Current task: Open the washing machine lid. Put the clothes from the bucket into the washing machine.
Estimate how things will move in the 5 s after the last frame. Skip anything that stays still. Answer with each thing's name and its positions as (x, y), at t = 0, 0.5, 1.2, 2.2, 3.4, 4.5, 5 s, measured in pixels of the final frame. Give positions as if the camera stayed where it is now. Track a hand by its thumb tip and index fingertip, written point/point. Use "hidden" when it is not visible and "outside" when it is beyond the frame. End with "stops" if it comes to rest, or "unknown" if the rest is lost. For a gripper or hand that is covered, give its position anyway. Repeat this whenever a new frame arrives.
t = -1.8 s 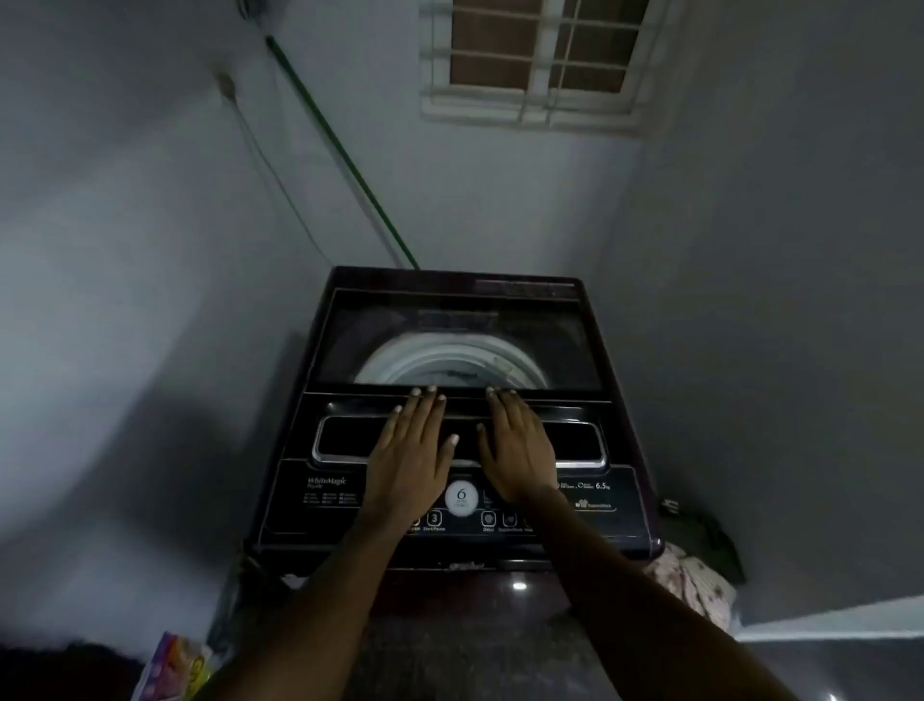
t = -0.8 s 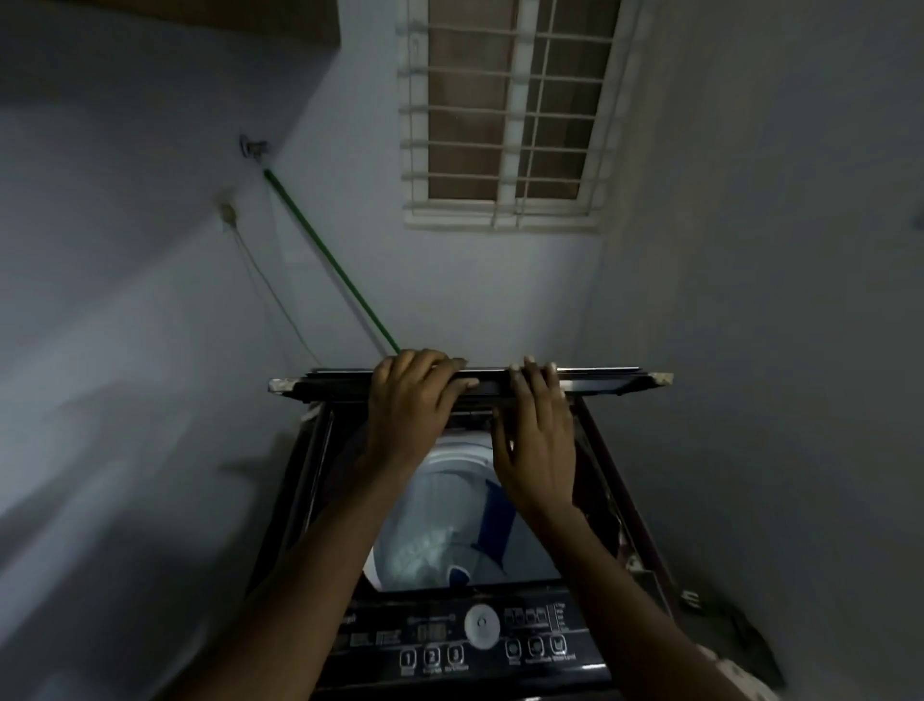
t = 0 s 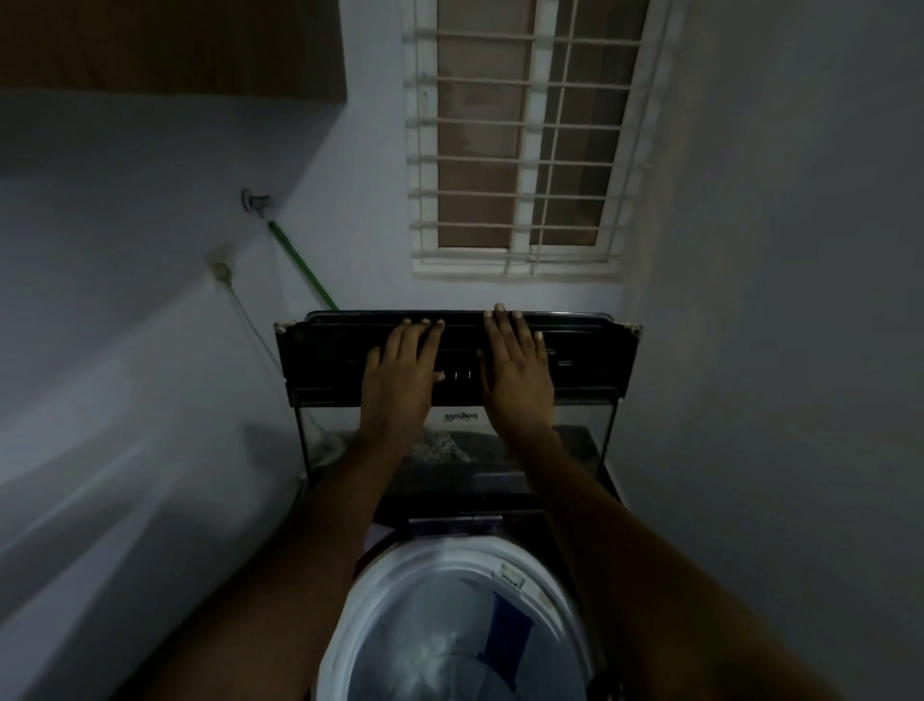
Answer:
glass washing machine lid with black frame: (459, 405) (456, 393) (451, 382) stops
left hand: (434, 386)/(430, 331) (433, 353)/(433, 304) (462, 449)/(453, 397) outside outside outside (754, 644)/(756, 580)
right hand: (486, 353)/(492, 317) (490, 340)/(484, 295) (502, 426)/(514, 389) outside outside outside outside/(846, 614)

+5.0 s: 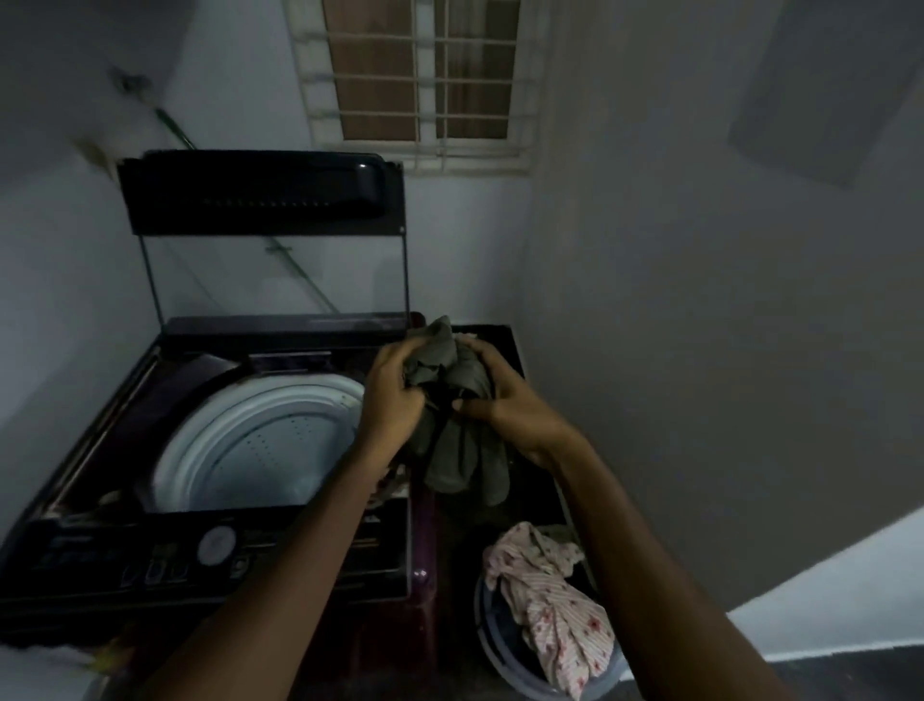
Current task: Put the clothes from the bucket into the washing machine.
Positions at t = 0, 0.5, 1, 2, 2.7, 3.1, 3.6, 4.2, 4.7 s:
dark olive green garment: (456, 405) (302, 398) (326, 489) stops
pink striped floral garment: (552, 604) (552, 604) (552, 604) (552, 604) (541, 590) (553, 591) (589, 504) (574, 418) (558, 405)
left hand: (411, 379)/(425, 340) (237, 372)/(261, 344) (258, 416)/(277, 373) (535, 496)/(540, 470) (526, 582)/(526, 555) (544, 556)/(541, 545) (601, 482)/(574, 447) (544, 364)/(506, 336) (563, 378)/(528, 352)
right hand: (453, 404)/(455, 346) (258, 377)/(263, 344) (324, 417)/(320, 398) (589, 504)/(580, 494) (551, 593)/(557, 574) (581, 573)/(575, 563) (617, 452)/(615, 441) (629, 425)/(628, 413) (603, 393)/(591, 356)

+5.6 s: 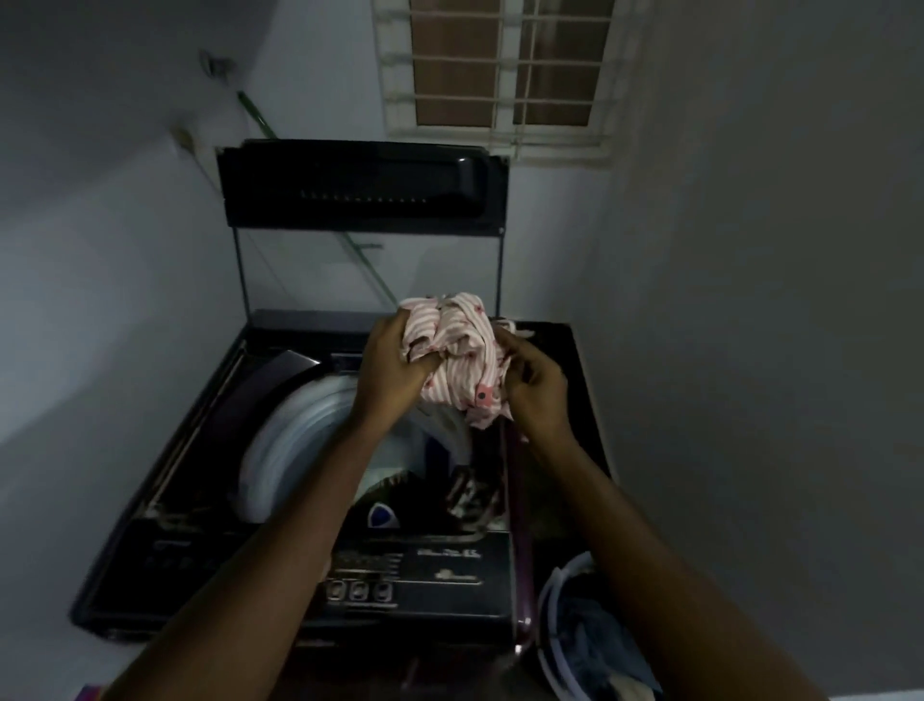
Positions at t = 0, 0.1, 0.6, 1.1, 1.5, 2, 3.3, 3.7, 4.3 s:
pink striped floral garment: (459, 354) (424, 364) (367, 493) stops
blue-grey pinstriped shirt: (599, 643) (599, 643) (599, 643) (599, 643) (599, 643) (599, 643) (676, 601) (717, 554) (652, 474)
left hand: (444, 357)/(428, 320) (396, 363)/(382, 330) (335, 431)/(341, 393) (449, 437)/(458, 404) (634, 516)/(640, 485) (652, 618)/(642, 595) (714, 579)/(692, 573) (805, 543)/(734, 495) (701, 436)/(682, 416)
right hand: (514, 375)/(496, 337) (461, 381)/(442, 342) (421, 429)/(409, 408) (493, 428)/(485, 411) (674, 524)/(657, 496) (700, 632)/(690, 607) (793, 604)/(767, 559) (792, 509)/(764, 461) (773, 547)/(764, 550)

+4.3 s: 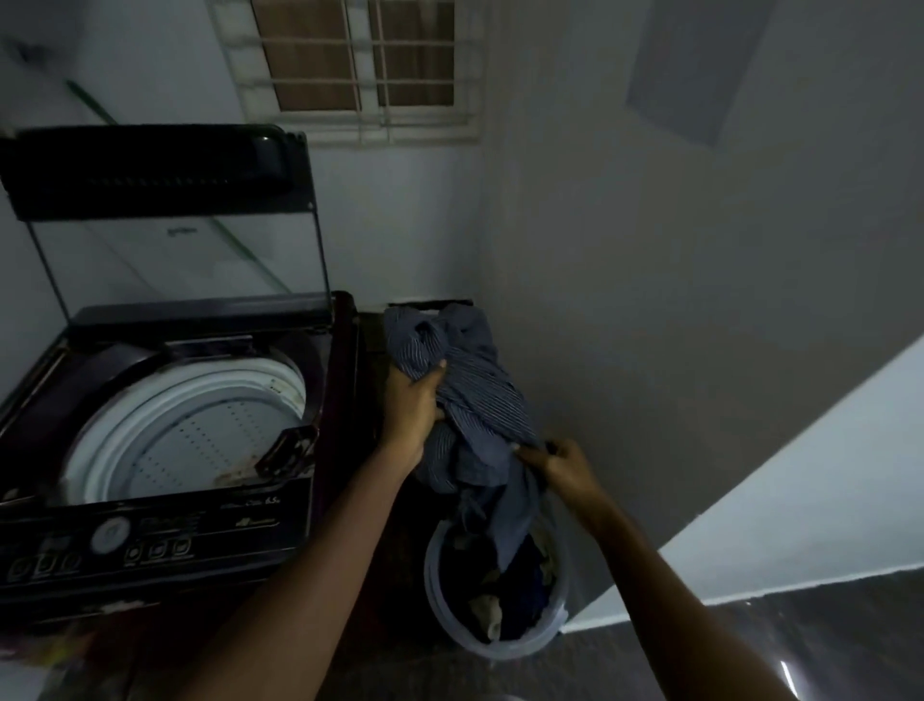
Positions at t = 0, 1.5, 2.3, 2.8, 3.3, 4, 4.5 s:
blue-grey pinstriped shirt: (469, 412) (437, 339) (209, 379) (235, 466) stops
dark navy garment: (491, 575) (491, 575) (491, 575) (491, 575) (491, 575) (491, 575) (499, 553)
left hand: (446, 362)/(438, 349) (442, 364)/(411, 321) (132, 345)/(151, 347) (224, 394)/(230, 374) (433, 460)/(439, 439) (498, 546)/(494, 531) (486, 573)/(487, 550)
right hand: (513, 447)/(510, 451) (465, 326)/(471, 309) (164, 362)/(188, 337) (244, 392)/(258, 374) (459, 454)/(461, 450) (526, 564)/(532, 562) (524, 574)/(529, 568)

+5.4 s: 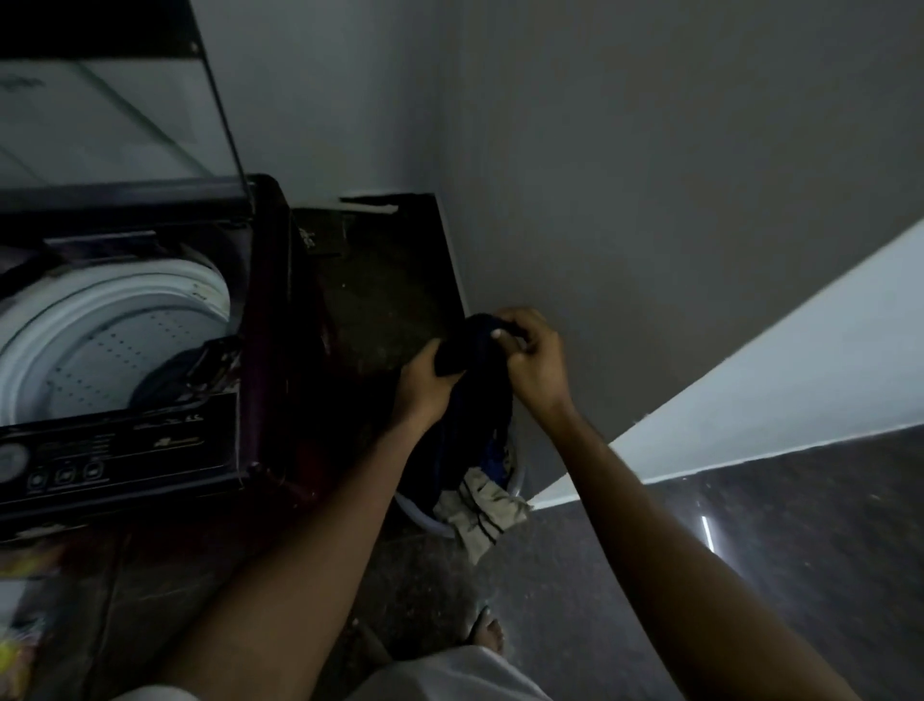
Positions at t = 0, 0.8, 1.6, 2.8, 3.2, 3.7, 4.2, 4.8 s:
dark navy garment: (465, 397) (452, 278) (454, 300) (298, 160) (65, 182) (152, 347) (162, 381) (162, 381)
left hand: (467, 369)/(457, 349) (396, 174)/(398, 101) (459, 258)/(422, 207) (264, 196)/(214, 134) outside (16, 291)/outside (114, 316)/(119, 283) (363, 367)/(362, 334)
right hand: (499, 333)/(487, 323) (501, 351)/(490, 322) (499, 269)/(496, 216) (287, 162)/(309, 117) outside (83, 310)/(96, 289) (159, 302)/(158, 288) (411, 364)/(414, 354)

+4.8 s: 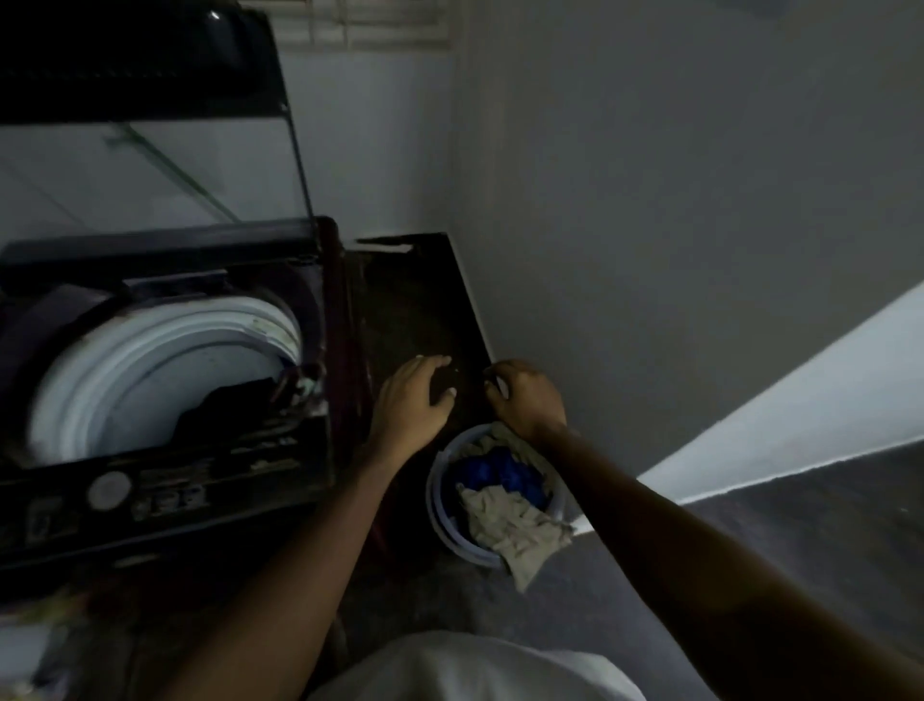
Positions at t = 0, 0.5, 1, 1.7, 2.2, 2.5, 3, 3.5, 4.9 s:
beige cloth: (515, 529) (515, 529) (510, 532) (516, 455) (552, 352) (545, 359) (476, 331) (209, 300) (232, 408)
left hand: (451, 388)/(446, 357) (529, 460)/(522, 434) (497, 513)/(494, 495) (549, 470)/(515, 415) (543, 328)/(528, 293) (531, 342)/(521, 303) (483, 323)/(475, 283) (198, 288)/(206, 260) (504, 398)/(502, 384)
right hand: (490, 385)/(488, 376) (563, 461)/(557, 453) (525, 529)/(536, 505) (550, 445)/(540, 430) (660, 376)/(642, 373) (634, 334)/(571, 346) (506, 300)/(483, 277) (218, 268)/(207, 242) (534, 401)/(522, 389)

